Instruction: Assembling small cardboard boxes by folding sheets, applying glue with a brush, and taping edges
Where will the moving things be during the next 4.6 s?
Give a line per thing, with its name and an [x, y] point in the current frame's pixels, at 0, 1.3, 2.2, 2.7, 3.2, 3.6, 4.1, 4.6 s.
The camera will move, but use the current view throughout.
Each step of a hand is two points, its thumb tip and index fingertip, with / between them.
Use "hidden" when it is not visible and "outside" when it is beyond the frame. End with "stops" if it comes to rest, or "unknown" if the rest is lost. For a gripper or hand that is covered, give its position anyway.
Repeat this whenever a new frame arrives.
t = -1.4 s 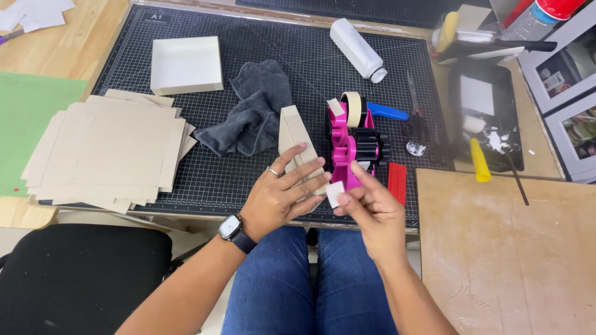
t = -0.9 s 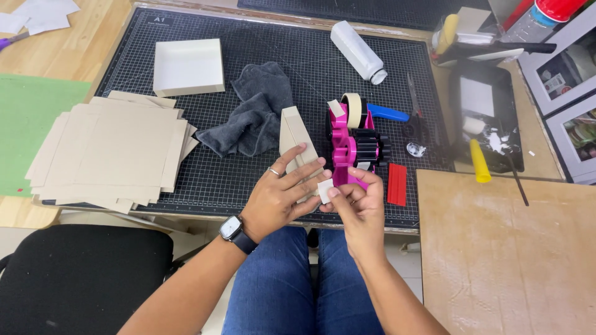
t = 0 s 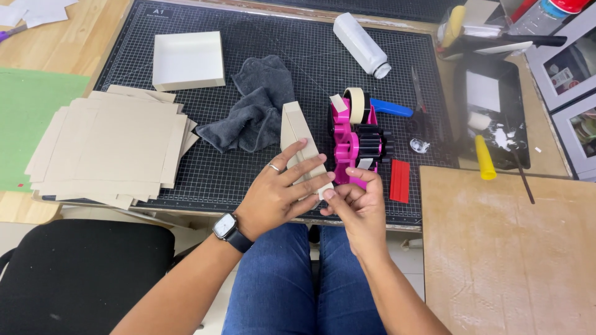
shallow cardboard box: [303, 149] [303, 147] [306, 149] [307, 159] [306, 174] [311, 166] [313, 166] [305, 180]
red plastic scraper: [399, 181] [398, 175] [381, 180] [361, 169] [371, 194] [374, 185] [375, 193] [417, 176]
left hand: [322, 193]/[334, 177] [339, 186]/[333, 176] [333, 191]/[328, 144] [305, 200]/[336, 152] [346, 204]/[351, 184] [352, 197]/[355, 177] [352, 197]/[356, 179] [315, 198]/[327, 184]
right hand: [328, 192]/[347, 171] [393, 179]/[409, 178] [386, 184]/[378, 173] [359, 170]/[361, 157] [364, 195]/[369, 187] [366, 188]/[370, 179] [363, 195]/[368, 187] [411, 173]/[440, 162]

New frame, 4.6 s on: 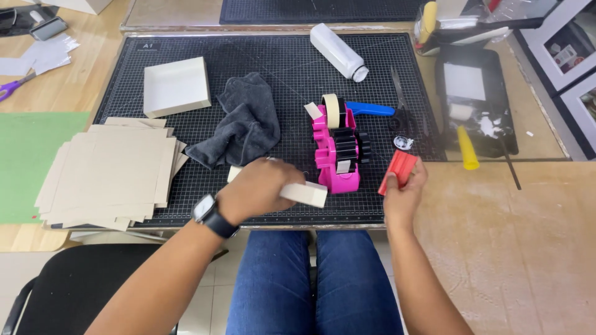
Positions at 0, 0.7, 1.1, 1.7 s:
shallow cardboard box: [279, 187] [267, 199] [263, 203] [139, 69]
red plastic scraper: [398, 172] [390, 175] [389, 178] [385, 177]
left hand: [290, 203]/[302, 189] [269, 247]/[271, 227] [257, 243]/[261, 237] [173, 98]/[174, 92]
right hand: [393, 170]/[420, 156] [379, 181]/[404, 161] [379, 183]/[400, 164] [374, 186]/[396, 165]

